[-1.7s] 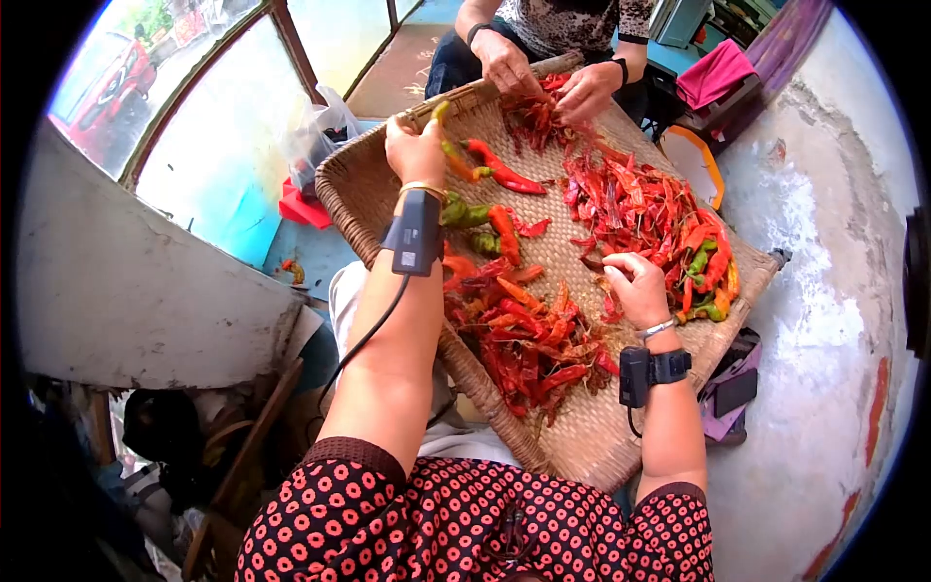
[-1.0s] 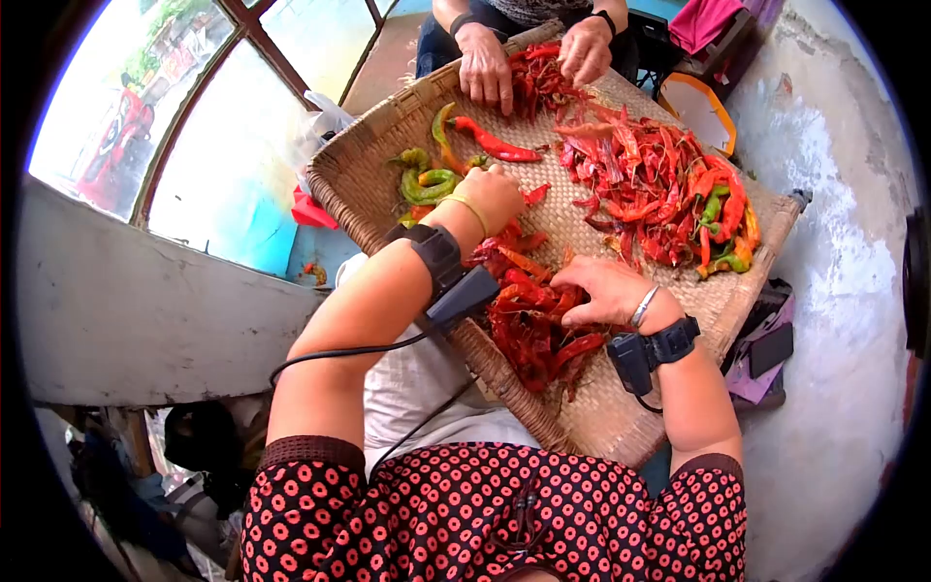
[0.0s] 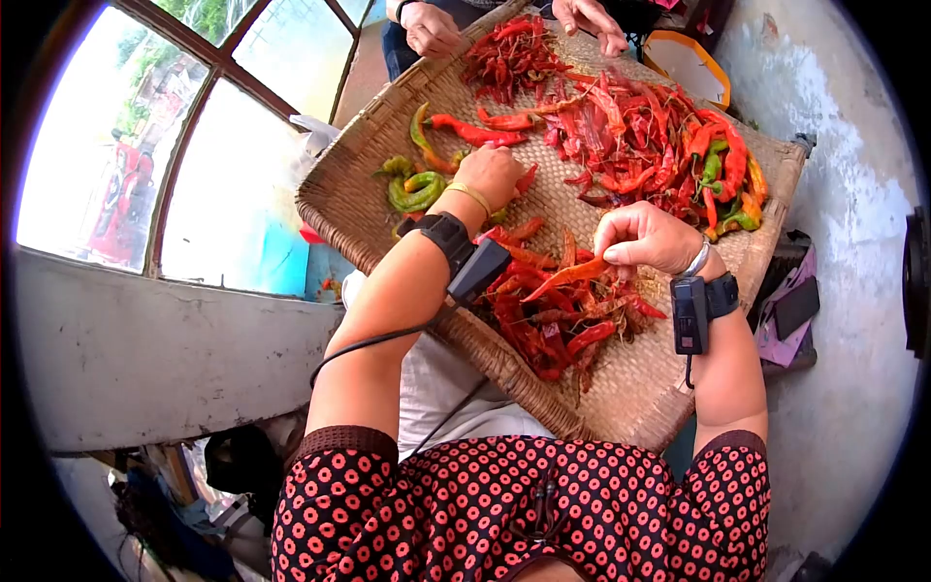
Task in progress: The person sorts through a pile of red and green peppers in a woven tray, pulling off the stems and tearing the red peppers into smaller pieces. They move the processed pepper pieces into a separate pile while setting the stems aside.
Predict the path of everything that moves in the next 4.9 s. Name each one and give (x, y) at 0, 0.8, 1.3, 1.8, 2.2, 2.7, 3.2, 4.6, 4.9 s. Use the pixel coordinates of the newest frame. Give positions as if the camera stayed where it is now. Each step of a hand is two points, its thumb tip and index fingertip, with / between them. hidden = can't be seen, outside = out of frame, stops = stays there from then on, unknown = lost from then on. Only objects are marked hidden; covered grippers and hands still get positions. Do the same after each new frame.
dried orange pepper: (570, 275) (581, 221) hidden hidden hidden hidden hidden hidden hidden
long orange pepper: (525, 230) hidden hidden (512, 211) (497, 138) (433, 95) (427, 106) stops
slender red pepper: hidden hidden hidden hidden (473, 193) (473, 193) (502, 146) hidden hidden
left hand: (513, 187)/(509, 174) (560, 234)/(567, 222) (536, 213)/(517, 204) (527, 177)/(522, 178) (468, 104)/(473, 102) (391, 86)/(400, 83) (503, 174)/(511, 145) (476, 123)/(476, 106) (535, 202)/(521, 192)
right hand: (607, 253)/(601, 252) (596, 210)/(590, 212) (577, 254)/(572, 237) (585, 268)/(575, 254) stops

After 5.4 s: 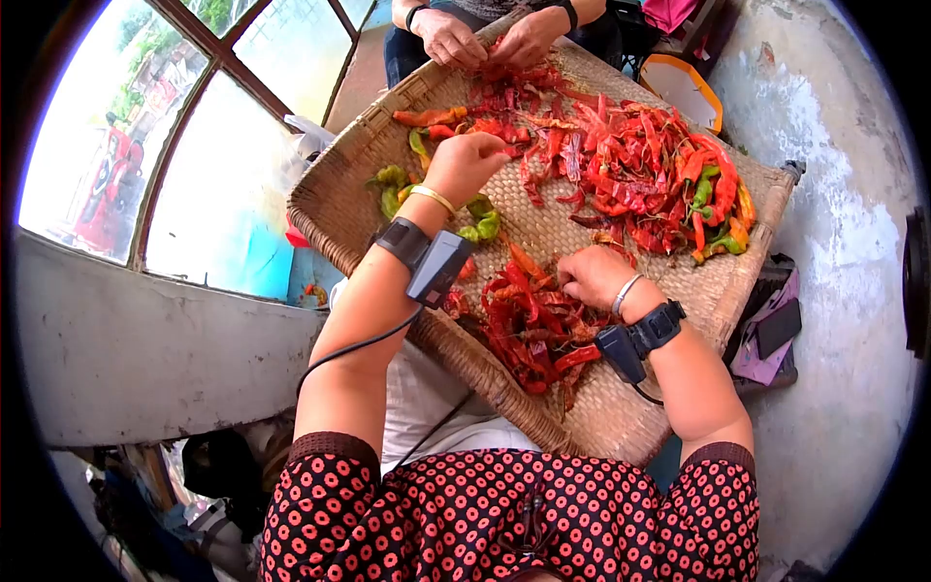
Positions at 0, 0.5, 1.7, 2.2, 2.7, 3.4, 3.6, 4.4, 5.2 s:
plump twisted orange pepper: (467, 268) hidden (458, 262) (468, 211) (444, 107) (455, 135) stops
left hand: (506, 157)/(501, 146) (470, 261)/(469, 246) (444, 248)/(446, 241) (448, 209)/(457, 188) (439, 108)/(426, 97) (426, 268)/(407, 260) (425, 258)/(422, 249) (395, 254)/(396, 249) (390, 256)/(385, 247)
right hand: (570, 283)/(567, 276) (550, 298)/(553, 286) (570, 282)/(571, 275) (568, 288)/(571, 280) stops

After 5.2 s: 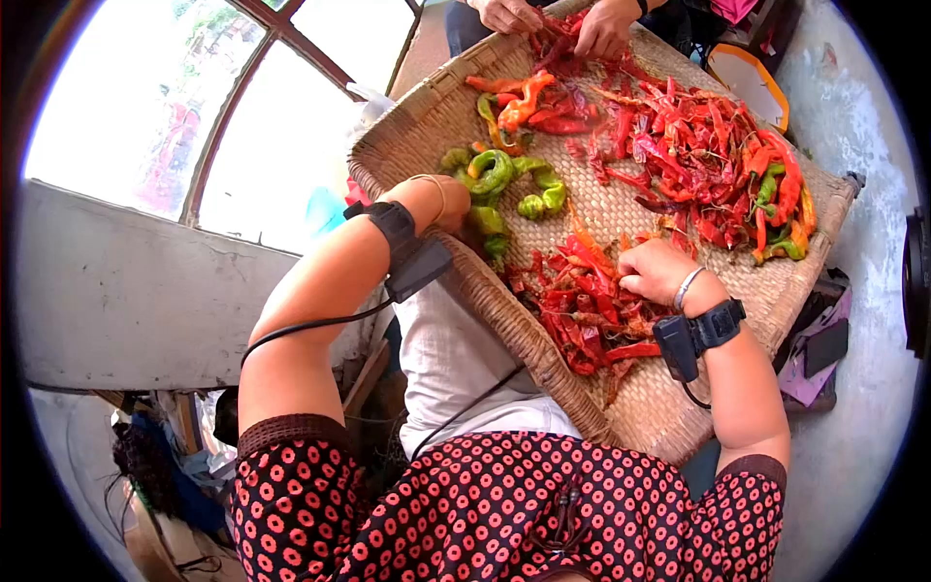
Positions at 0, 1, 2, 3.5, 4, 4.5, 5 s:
curled green pepper: (487, 172) hidden (456, 175) (468, 180) stops
thin orange pepper: (586, 242) (586, 242) (586, 242) (627, 203) (609, 182) (571, 112) (571, 112)
long dried red pepper: hidden hidden hidden hidden (553, 252) (557, 240) (623, 220)
left hand: (450, 223)/(445, 215) (534, 88)/(531, 82) (505, 210)/(507, 196) (615, 225)/(628, 210) (598, 139)/(600, 144) (595, 187)/(601, 174) (599, 220)/(615, 217)
right hand: (627, 277)/(631, 273) (624, 280)/(628, 272) (625, 272)/(628, 265) (631, 218)/(623, 219) (627, 240)/(605, 222) (571, 287)/(552, 278) (640, 207)/(634, 206)

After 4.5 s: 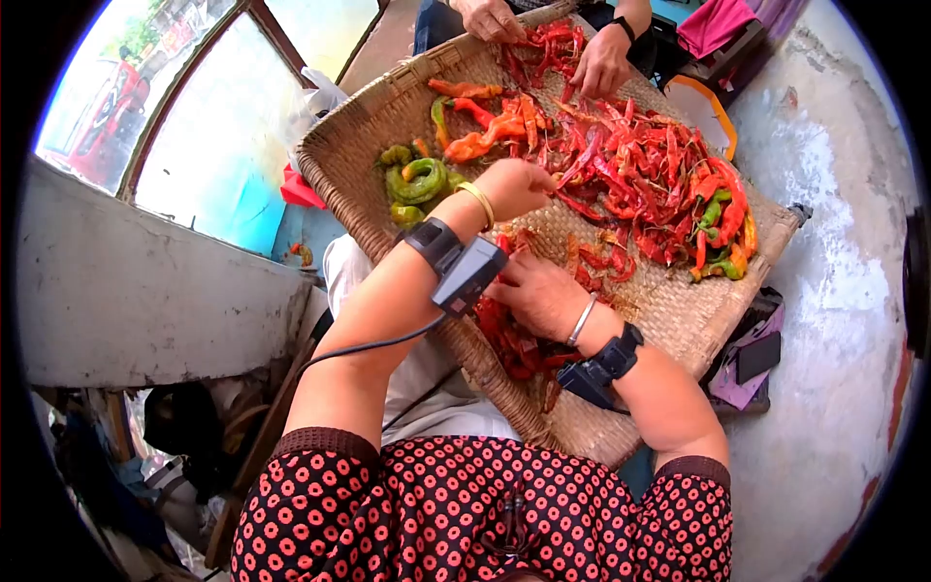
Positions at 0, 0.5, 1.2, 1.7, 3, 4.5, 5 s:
long dried red pepper: (503, 247) (573, 232) (577, 221) hidden hidden hidden hidden
thin dried red pepper: hidden hidden hidden (570, 231) (581, 203) hidden hidden
left hand: (544, 197)/(550, 185) (546, 230)/(561, 228) (583, 209)/(572, 220) (574, 165)/(569, 175) (554, 209)/(549, 206) (556, 218)/(557, 209) (568, 225)/(561, 217)
right hand: (513, 294)/(494, 285) (590, 221)/(583, 220) (581, 228)/(582, 235) (598, 211)/(593, 219) (583, 240)/(586, 221) (574, 246)/(580, 245) (577, 226)/(578, 226)

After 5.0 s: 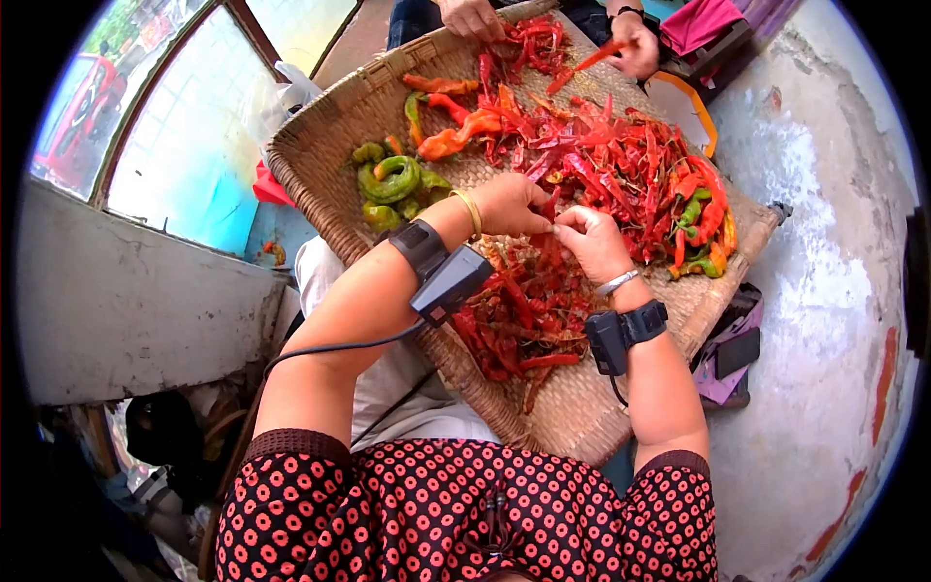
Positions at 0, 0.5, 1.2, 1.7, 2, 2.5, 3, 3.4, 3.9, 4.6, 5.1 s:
dried red pepper: (550, 212) (521, 221) hidden hidden hidden hidden hidden hidden hidden hidden hidden
small dried red pepper: hidden hidden hidden (520, 267) (539, 256) (531, 160) hidden hidden hidden hidden hidden
broad dried red pepper: hidden hidden hidden hidden hidden hidden (550, 257) (535, 152) hidden hidden hidden
dark red dried pepper: hidden hidden hidden hidden hidden hidden hidden hidden (531, 281) (535, 175) hidden
dried red pepper: hidden hidden hidden hidden hidden hidden hidden hidden hidden (537, 276) (526, 258)
left hand: (545, 225)/(538, 217) (525, 202)/(505, 203) (533, 222)/(532, 221) (518, 217)/(516, 209) (540, 238)/(528, 234) (517, 151)/(509, 150) (555, 229)/(534, 243) (529, 134)/(529, 134) (548, 205)/(538, 213) (530, 168)/(528, 161) (535, 238)/(534, 234)
right hand: (554, 226)/(555, 226) (556, 223)/(553, 228) (553, 224)/(549, 227) (522, 278)/(531, 267) (538, 252)/(537, 251) (525, 266)/(527, 258) (553, 239)/(550, 239) (539, 242)/(538, 241) (535, 256)/(535, 256) (539, 280)/(545, 265) (553, 244)/(551, 246)

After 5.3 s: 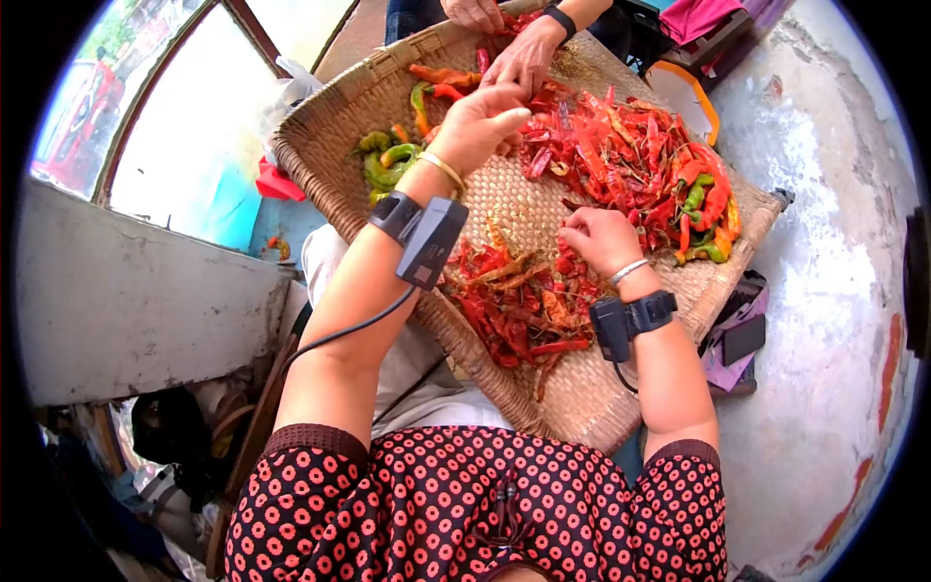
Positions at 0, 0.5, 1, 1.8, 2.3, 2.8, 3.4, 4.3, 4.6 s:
small dried red pepper: (566, 250) (557, 223) (505, 129) hidden hidden hidden hidden hidden hidden
dried orange-red pepper: hidden hidden hidden hidden (492, 325) (492, 325) (492, 325) (497, 298) (507, 291)
left hand: (525, 105)/(527, 95) (543, 220)/(546, 203) (509, 97)/(502, 98) (515, 201)/(507, 191) (512, 214)/(502, 205) (435, 255)/(431, 228) (461, 273)/(455, 253) (446, 270)/(443, 254) (483, 232)/(467, 227)
right hand: (564, 226)/(572, 226) (562, 229)/(570, 230) (534, 241)/(532, 219) (523, 273)/(520, 259) (517, 365)/(506, 356) (530, 316)/(538, 304) (549, 300)/(554, 290) (514, 336)/(501, 316) (529, 305)/(531, 288)

